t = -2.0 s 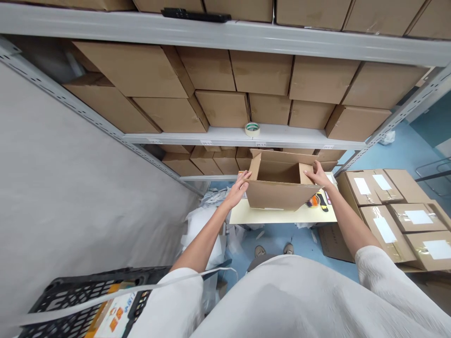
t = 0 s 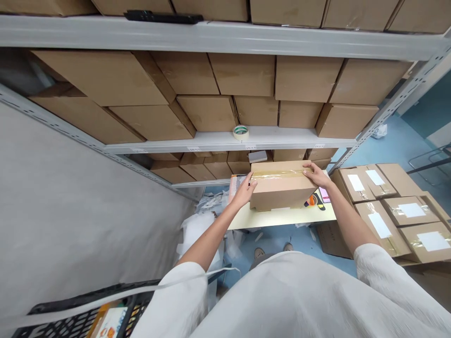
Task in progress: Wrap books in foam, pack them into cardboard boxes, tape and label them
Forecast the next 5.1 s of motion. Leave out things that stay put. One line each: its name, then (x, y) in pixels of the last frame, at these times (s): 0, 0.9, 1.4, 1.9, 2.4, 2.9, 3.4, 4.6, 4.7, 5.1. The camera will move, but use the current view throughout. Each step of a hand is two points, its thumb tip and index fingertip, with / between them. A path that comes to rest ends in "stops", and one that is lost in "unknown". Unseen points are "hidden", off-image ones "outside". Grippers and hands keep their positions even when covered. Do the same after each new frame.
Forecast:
orange and blue tape dispenser: (311, 201) (311, 201) (311, 196) (319, 182) (331, 162) (289, 161) (289, 165) (278, 167) stops
left hand: (256, 181)/(253, 171) (287, 195)/(287, 174) (286, 193)/(289, 175) unknown
right hand: (302, 172)/(303, 167) (301, 171)/(301, 166) (307, 201)/(306, 199) unknown

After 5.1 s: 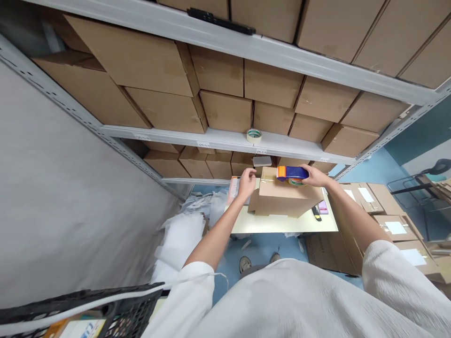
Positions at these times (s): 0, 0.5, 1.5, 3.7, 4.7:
orange and blue tape dispenser: (292, 174) (295, 175) (347, 181) hidden (314, 219)
left hand: (256, 177)/(257, 173) (275, 186)/(274, 167) (273, 181)/(273, 169) (276, 183)/(270, 169) (277, 183)/(270, 170)
right hand: (298, 182)/(294, 169) (297, 183)/(295, 171) (346, 188)/(346, 181) unknown

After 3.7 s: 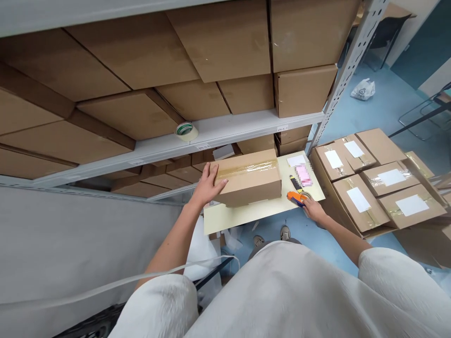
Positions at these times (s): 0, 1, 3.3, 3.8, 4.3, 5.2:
brown cardboard box with white labels: (247, 177) (248, 179) (249, 194) (243, 181) (244, 189) (246, 192)
left hand: (226, 180)/(218, 165) (226, 180)/(218, 165) (219, 189)/(217, 186) unknown

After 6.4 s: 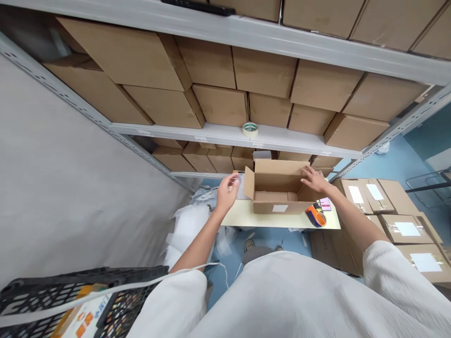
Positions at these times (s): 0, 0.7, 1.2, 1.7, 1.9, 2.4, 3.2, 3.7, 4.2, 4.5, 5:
brown cardboard box with white labels: (282, 187) (280, 187) (281, 187) (282, 187) (280, 187) (285, 190) (284, 189) (283, 191) (282, 195) (276, 191) (269, 187)
foam-wrapped book: (239, 187) (239, 184) (240, 183) (237, 181) (228, 175) (262, 152) (281, 194) hidden hidden hidden hidden
left hand: (237, 181)/(237, 175) (235, 191)/(230, 189) (236, 193)/(231, 190) (233, 188)/(229, 185) (221, 183)/(217, 180) (243, 164)/(238, 157) (247, 171)/(245, 174) (265, 188)/(258, 177) (264, 185)/(261, 181) (258, 184)/(255, 181) (261, 185)/(262, 179)
right hand: (301, 180)/(301, 170) (301, 182)/(304, 173) (301, 181)/(305, 173) (301, 180)/(304, 171) (301, 181)/(303, 171) (311, 178)/(306, 170) (318, 179)/(316, 174) (304, 183)/(305, 172) (308, 185)/(304, 182) (300, 186)/(298, 178) (292, 179)/(291, 172)

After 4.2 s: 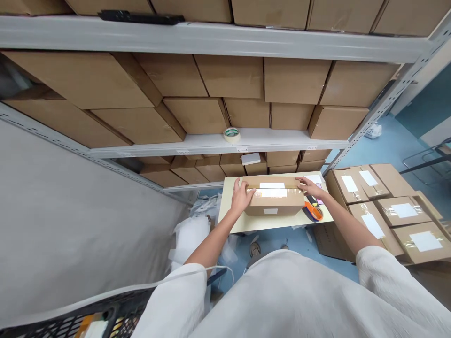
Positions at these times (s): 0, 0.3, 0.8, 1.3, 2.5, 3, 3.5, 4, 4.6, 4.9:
brown cardboard box with white labels: (273, 195) (267, 193) (259, 190) stops
orange and blue tape dispenser: (313, 211) (313, 211) (313, 211) (309, 210) (278, 174) (270, 175) (275, 176) (269, 178) (257, 178) (254, 178)
left hand: (253, 189)/(249, 185) (247, 188)/(244, 186) (250, 189)/(250, 183) (262, 195)/(262, 185) (255, 194)/(259, 186) (253, 194)/(257, 187) (256, 176)/(256, 175) (255, 177)/(247, 169) (221, 184)/(212, 179) (224, 184)/(217, 182)
right hand: (298, 182)/(294, 179) (290, 184)/(287, 175) (281, 178)/(280, 171) (308, 207)/(311, 207) (288, 176)/(284, 174) (273, 186)/(274, 174) (279, 186)/(275, 173) (276, 187)/(271, 176) (268, 184)/(264, 176) (263, 184)/(261, 176)

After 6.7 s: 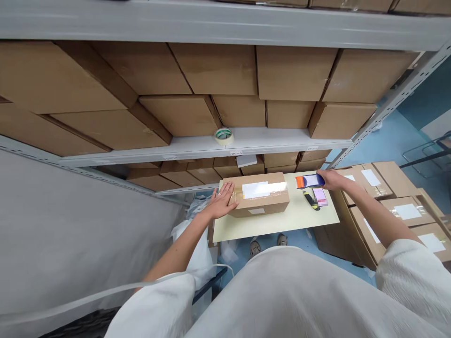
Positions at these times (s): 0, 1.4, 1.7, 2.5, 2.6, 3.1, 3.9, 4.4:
orange and blue tape dispenser: (310, 181) (297, 189) (286, 175) (255, 136) stops
black and yellow utility knife: (311, 201) (311, 201) (311, 201) (311, 201) (311, 201) (311, 201) (305, 178) (286, 138)
left hand: (237, 201)/(234, 184) (237, 202)/(234, 184) (237, 202)/(234, 183) (239, 198)/(236, 184) (239, 199)/(237, 185) (262, 198)/(261, 184) (280, 199)/(277, 183) (281, 200)/(278, 184)
right hand: (320, 186)/(319, 180) (299, 193)/(300, 187) unknown

